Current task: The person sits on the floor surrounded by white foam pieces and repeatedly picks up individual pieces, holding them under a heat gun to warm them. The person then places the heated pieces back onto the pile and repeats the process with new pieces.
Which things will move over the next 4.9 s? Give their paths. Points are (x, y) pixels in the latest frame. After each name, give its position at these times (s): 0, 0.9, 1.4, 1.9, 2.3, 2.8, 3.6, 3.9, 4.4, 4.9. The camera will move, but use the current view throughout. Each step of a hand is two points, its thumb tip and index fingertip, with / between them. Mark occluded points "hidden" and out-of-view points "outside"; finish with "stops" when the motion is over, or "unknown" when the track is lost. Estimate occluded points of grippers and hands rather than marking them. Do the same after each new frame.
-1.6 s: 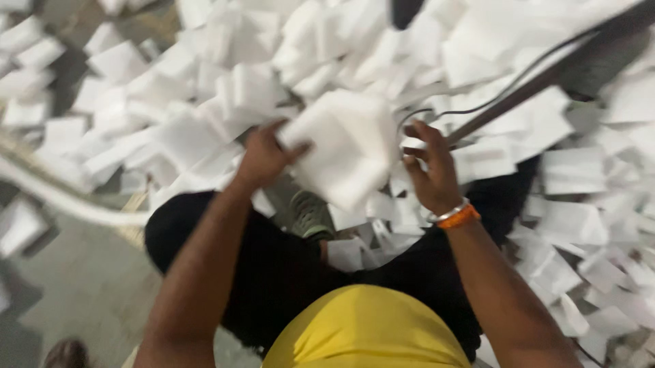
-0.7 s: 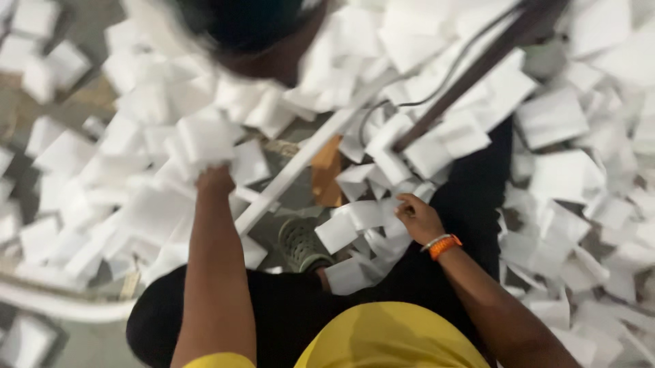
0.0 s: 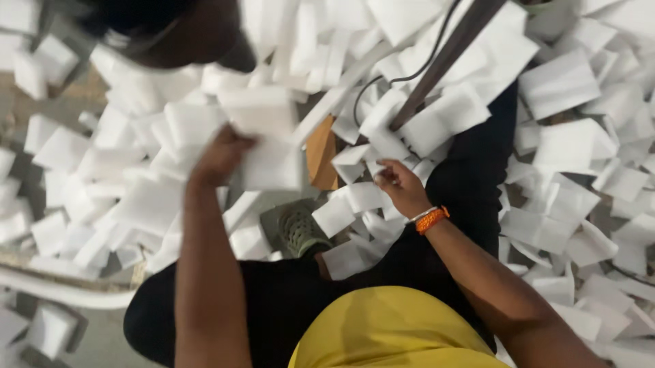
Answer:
white foam square: (264, 138) (334, 166) hidden hidden hidden hidden hidden hidden hidden hidden
white foam square: hidden hidden hidden (188, 101) (291, 140) (301, 147) (291, 166) (291, 164) (280, 131) (244, 71)
L-shaped white foam piece: hidden hidden hidden hidden (355, 197) (364, 165) (336, 151) (336, 155) (328, 117) (300, 66)
left hand: (253, 141)/(244, 128) (266, 134)/(255, 122) (154, 193)/(133, 191) (166, 113)/(153, 104) (267, 143)/(255, 126) (275, 149)/(287, 138) (300, 172)/(285, 121) (302, 169)/(275, 120) (262, 115)/(289, 108) (187, 34)/outside
right hand: (376, 178)/(376, 163) (339, 162)/(330, 147) (328, 262)/(319, 230) (346, 258)/(342, 208) (375, 199)/(350, 174) (370, 180)/(380, 145) (342, 164)/(365, 110) (344, 169)/(364, 119) (341, 107)/(337, 85) (306, 18)/outside

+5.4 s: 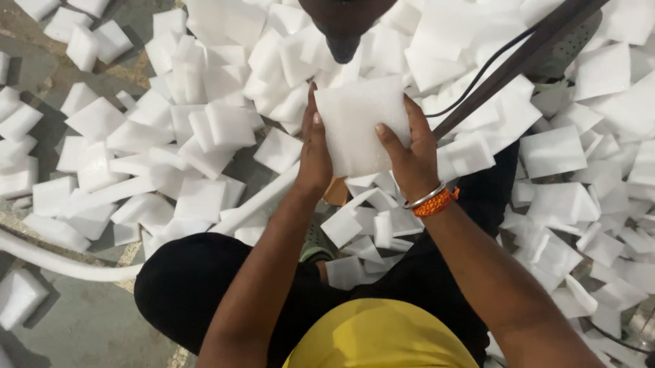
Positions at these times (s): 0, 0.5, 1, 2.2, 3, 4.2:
white foam square: (331, 133) (339, 168) (344, 158) (332, 97) (341, 156) (329, 66)
L-shaped white foam piece: (372, 125) (379, 163) (385, 160) (380, 89) (384, 152) (382, 65)
left hand: (315, 115)/(313, 87) (368, 212)/(326, 137) (354, 169)/(330, 127) (321, 92)/(311, 60) (358, 201)/(328, 134) (306, 27)/(322, 15)
right hand: (378, 127)/(395, 94) (406, 137)/(396, 131) (395, 154)/(414, 121) (383, 72)/(406, 34) (420, 138)/(402, 132) (400, 14)/outside

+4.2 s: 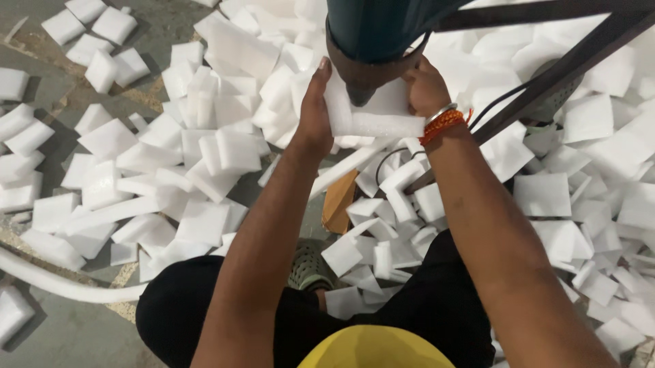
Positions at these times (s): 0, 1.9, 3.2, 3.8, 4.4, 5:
white foam square: hidden hidden (226, 183) (286, 217) (322, 220) (342, 221)
L-shaped white foam piece: (397, 187) (397, 187) (397, 187) (376, 225) (409, 221) (388, 220)
left hand: (321, 74)/(335, 64) (167, 198)/(148, 193) (211, 185)/(206, 164) (275, 217)/(273, 178) (294, 221)/(297, 192) (351, 230)/(336, 188)
right hand: (404, 68)/(404, 55) (374, 242)/(377, 232) (373, 222)/(373, 195) (399, 244)/(376, 219) (420, 236)/(437, 196) (396, 232)/(420, 186)

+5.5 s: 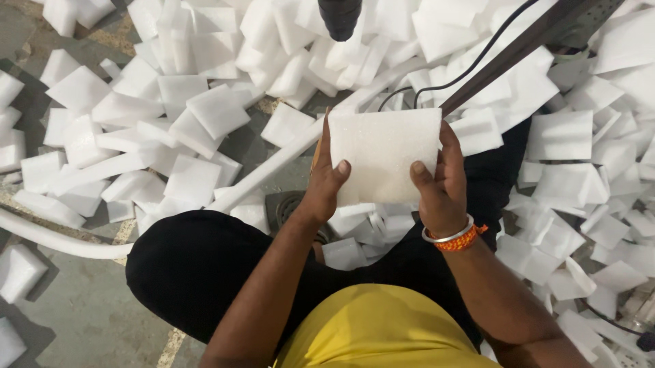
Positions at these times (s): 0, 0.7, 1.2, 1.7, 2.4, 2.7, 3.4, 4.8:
white foam square: (342, 155) (317, 70) (319, 89) (336, 141) (333, 126) (328, 106) (325, 37) (349, 163)
L-shaped white foam piece: (394, 155) (379, 61) (374, 81) (385, 132) (388, 125) (381, 104) (388, 32) (398, 162)
left hand: (353, 161)/(328, 112) (302, 40)/(322, 26) (305, 68)/(316, 36) (334, 143)/(318, 98) (344, 137)/(325, 97) (329, 112)/(337, 89) (301, 18)/outside (334, 186)/(335, 115)
right hand: (417, 165)/(433, 122) (413, 33)/(403, 5) (404, 64)/(405, 32) (409, 115)/(398, 93) (401, 135)/(420, 90) (398, 102)/(411, 68) (410, 5)/outside (411, 129)/(425, 87)

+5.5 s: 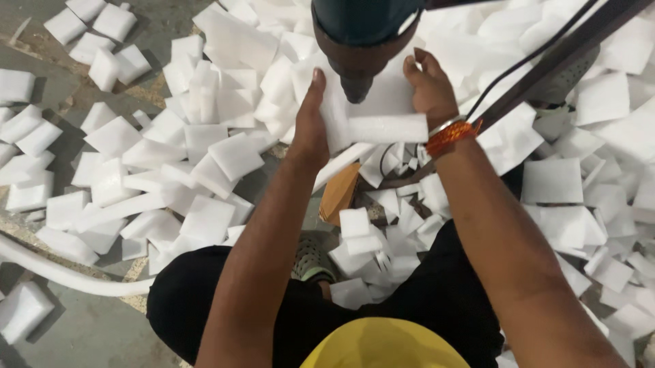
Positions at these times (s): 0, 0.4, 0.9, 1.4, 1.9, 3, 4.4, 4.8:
white foam square: (336, 112) (345, 136) (321, 188) (14, 176) hidden hidden hidden hidden
L-shaped white foam piece: (388, 110) (393, 135) (365, 187) (35, 154) hidden hidden hidden hidden
white foam square: (286, 167) (286, 167) (286, 167) (286, 167) (286, 167) (255, 173) (342, 254) (338, 248)
left hand: (318, 72)/(344, 68) (327, 111)/(341, 105) (351, 209)/(326, 158) (109, 208)/(94, 220) (199, 207)/(186, 202) (246, 198)/(256, 182) (328, 282)/(344, 251) (329, 281)/(342, 246)
right hand: (406, 57)/(408, 48) (418, 82)/(419, 60) (385, 155)/(388, 126) (398, 328)/(389, 315) (390, 321)/(384, 310) (399, 258)/(403, 251) (437, 218)/(446, 189) (476, 196)/(487, 185)

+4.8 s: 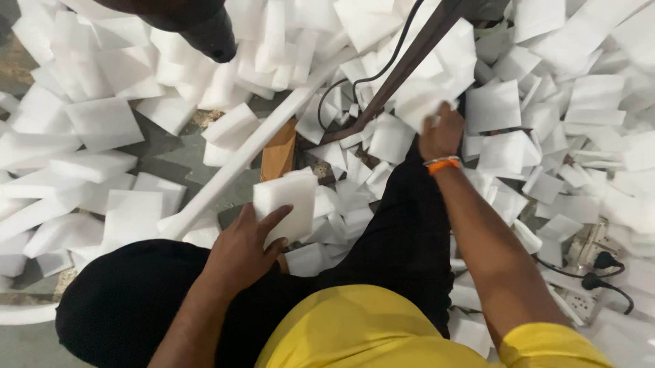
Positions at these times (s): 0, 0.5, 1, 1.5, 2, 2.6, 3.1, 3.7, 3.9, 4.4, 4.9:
white foam square: (285, 209) (292, 171) (283, 177) (283, 159) (273, 150) (236, 66) (243, 108) (267, 141) (262, 141) (266, 127) (242, 77)
L-shaped white foam piece: (425, 102) (371, 145) (330, 149) (332, 141) (328, 137) (298, 45) (295, 90) (314, 131) (314, 129) (316, 114) (295, 61)
left hand: (284, 245)/(291, 204) (289, 200)/(233, 154) (284, 183)/(264, 129) (292, 162)/(277, 117) (265, 141)/(259, 108) (197, 21)/(221, 7) (211, 89)/(206, 52) (288, 181)/(238, 106) (310, 187)/(236, 114) (268, 139)/(249, 100) (223, 80)/(247, 64)
right hand: (429, 118)/(438, 104) (394, 147)/(401, 117) (354, 146)/(359, 107) (335, 154)/(353, 98) (345, 132)/(342, 104) outside (306, 70)/(313, 33) (338, 95)/(323, 87) (354, 77)/(323, 79) (340, 114)/(341, 80) (316, 42)/(317, 15)

